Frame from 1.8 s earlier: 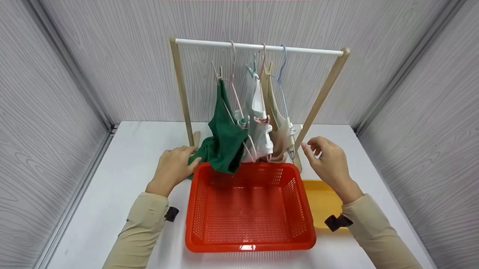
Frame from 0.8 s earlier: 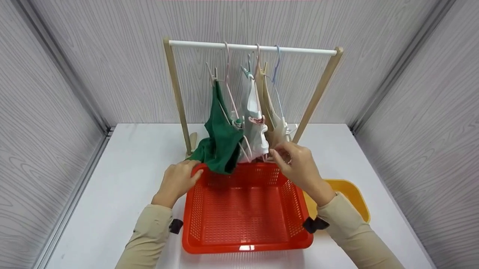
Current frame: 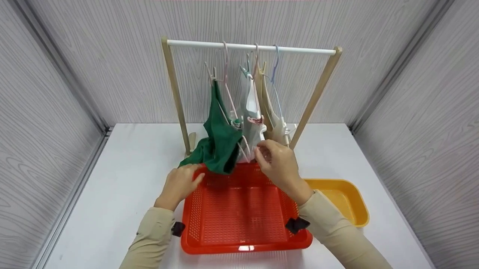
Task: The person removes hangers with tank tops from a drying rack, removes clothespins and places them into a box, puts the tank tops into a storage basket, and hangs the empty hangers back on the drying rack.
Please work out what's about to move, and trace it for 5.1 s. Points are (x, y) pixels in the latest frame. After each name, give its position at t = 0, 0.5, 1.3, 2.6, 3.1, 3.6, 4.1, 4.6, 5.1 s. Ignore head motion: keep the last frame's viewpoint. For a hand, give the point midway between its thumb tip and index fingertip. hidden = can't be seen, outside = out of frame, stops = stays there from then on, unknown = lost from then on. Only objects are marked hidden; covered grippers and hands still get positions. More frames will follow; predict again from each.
pink wire hanger: (230, 98) (230, 98) (229, 98) (229, 94) (229, 87) (228, 86) (227, 88) (226, 88) (230, 88)
gray clothespin: (237, 123) (237, 123) (237, 123) (249, 124) (252, 121) (253, 123) (253, 125) (253, 127) (258, 128)
pale pink clothespin: (212, 73) (212, 73) (212, 74) (199, 77) (197, 70) (194, 68) stops
left hand: (201, 167) (199, 169) (199, 168) (200, 167) (201, 167) (203, 165) (209, 163) (212, 165) (207, 159)
right hand: (253, 145) (244, 138) (237, 133) (246, 131) (247, 129) (247, 131) (246, 133) (247, 135) (251, 136)

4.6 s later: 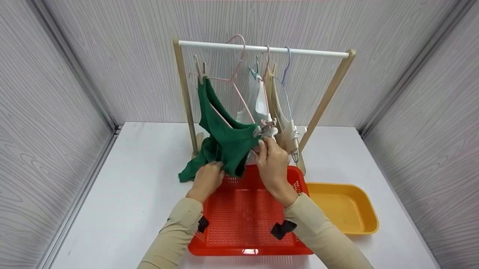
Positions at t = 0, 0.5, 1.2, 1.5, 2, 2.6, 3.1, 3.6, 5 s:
pink wire hanger: (237, 90) (240, 90) (244, 92) (247, 93) (245, 96) (246, 97) stops
green tank top: (228, 142) (230, 142) (232, 142) (235, 142) (234, 146) (233, 153) stops
gray clothespin: (263, 129) (267, 131) (273, 133) (274, 134) (273, 135) (275, 136) (276, 137) (276, 138) (280, 139)
pale pink clothespin: (201, 71) (203, 72) (209, 74) (211, 75) (209, 79) (212, 80) (210, 81) stops
left hand: (220, 166) (215, 160) (209, 143) (208, 138) (216, 141) (223, 168) (205, 163) (201, 166) (202, 155)
right hand: (256, 137) (260, 138) (267, 140) (269, 140) (268, 141) (269, 142) (270, 144) stops

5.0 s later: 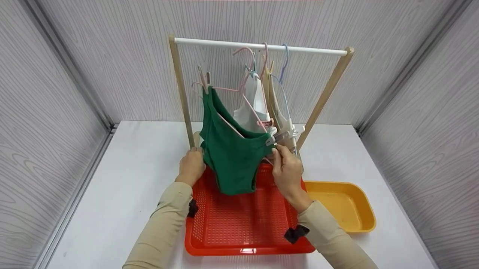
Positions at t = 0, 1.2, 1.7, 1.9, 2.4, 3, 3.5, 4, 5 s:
pink wire hanger: (243, 99) (246, 101) (246, 104) (245, 104) (245, 104) (244, 106) (244, 106) (243, 109) (249, 107)
gray clothespin: (278, 138) (280, 140) (280, 141) (280, 142) (280, 143) (280, 144) (281, 145) (283, 146) (292, 148)
pale pink clothespin: (205, 81) (210, 84) (209, 88) (209, 89) (209, 90) (207, 91) (208, 91) (202, 95) (203, 91)
left hand: (199, 154) (211, 144) (220, 161) (214, 162) (199, 163) (196, 167) (197, 167) (197, 167) (197, 157)
right hand: (270, 145) (274, 145) (273, 147) (274, 147) (274, 148) (273, 149) (274, 150) (275, 152) (284, 152)

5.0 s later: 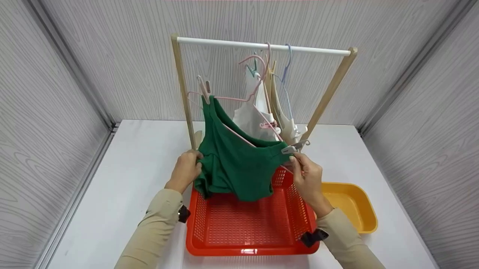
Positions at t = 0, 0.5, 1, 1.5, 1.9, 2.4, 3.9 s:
pink wire hanger: (251, 107) (254, 107) (254, 109) (250, 117) (247, 123) (249, 125) (248, 142)
green tank top: (239, 161) (242, 162) (245, 164) (246, 170) (246, 182) (247, 183) (246, 194)
gray clothespin: (294, 148) (300, 147) (305, 146) (302, 148) (299, 152) (302, 152) (304, 161)
pale pink clothespin: (205, 90) (206, 91) (205, 96) (200, 107) (199, 115) (200, 118) (195, 144)
left hand: (199, 156) (208, 152) (224, 158) (244, 184) (238, 186) (228, 178) (194, 146)
right hand: (286, 153) (293, 152) (296, 151) (293, 154) (292, 157) (294, 158) (299, 169)

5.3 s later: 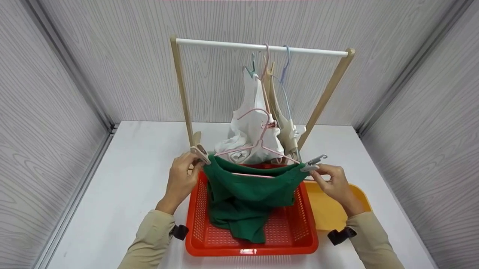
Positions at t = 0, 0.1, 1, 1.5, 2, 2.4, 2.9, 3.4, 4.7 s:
gray clothespin: (312, 164) (312, 165) (314, 165) (314, 166) (314, 168) (314, 166) (325, 161) (331, 160) (328, 182)
right hand: (307, 168) (307, 168) (307, 164) (308, 165) (309, 165) (311, 164) (321, 160) (326, 158) (322, 179)

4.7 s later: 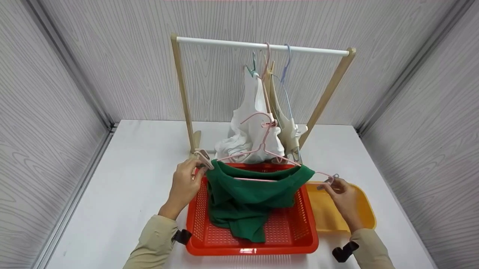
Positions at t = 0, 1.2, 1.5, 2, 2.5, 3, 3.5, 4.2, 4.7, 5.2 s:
gray clothespin: (329, 182) (315, 212) (315, 212) (315, 212) hidden hidden hidden hidden hidden hidden
right hand: (322, 179) (309, 207) (310, 205) (312, 199) (311, 192) (305, 190) (292, 189) (267, 184) (250, 181) (227, 171)

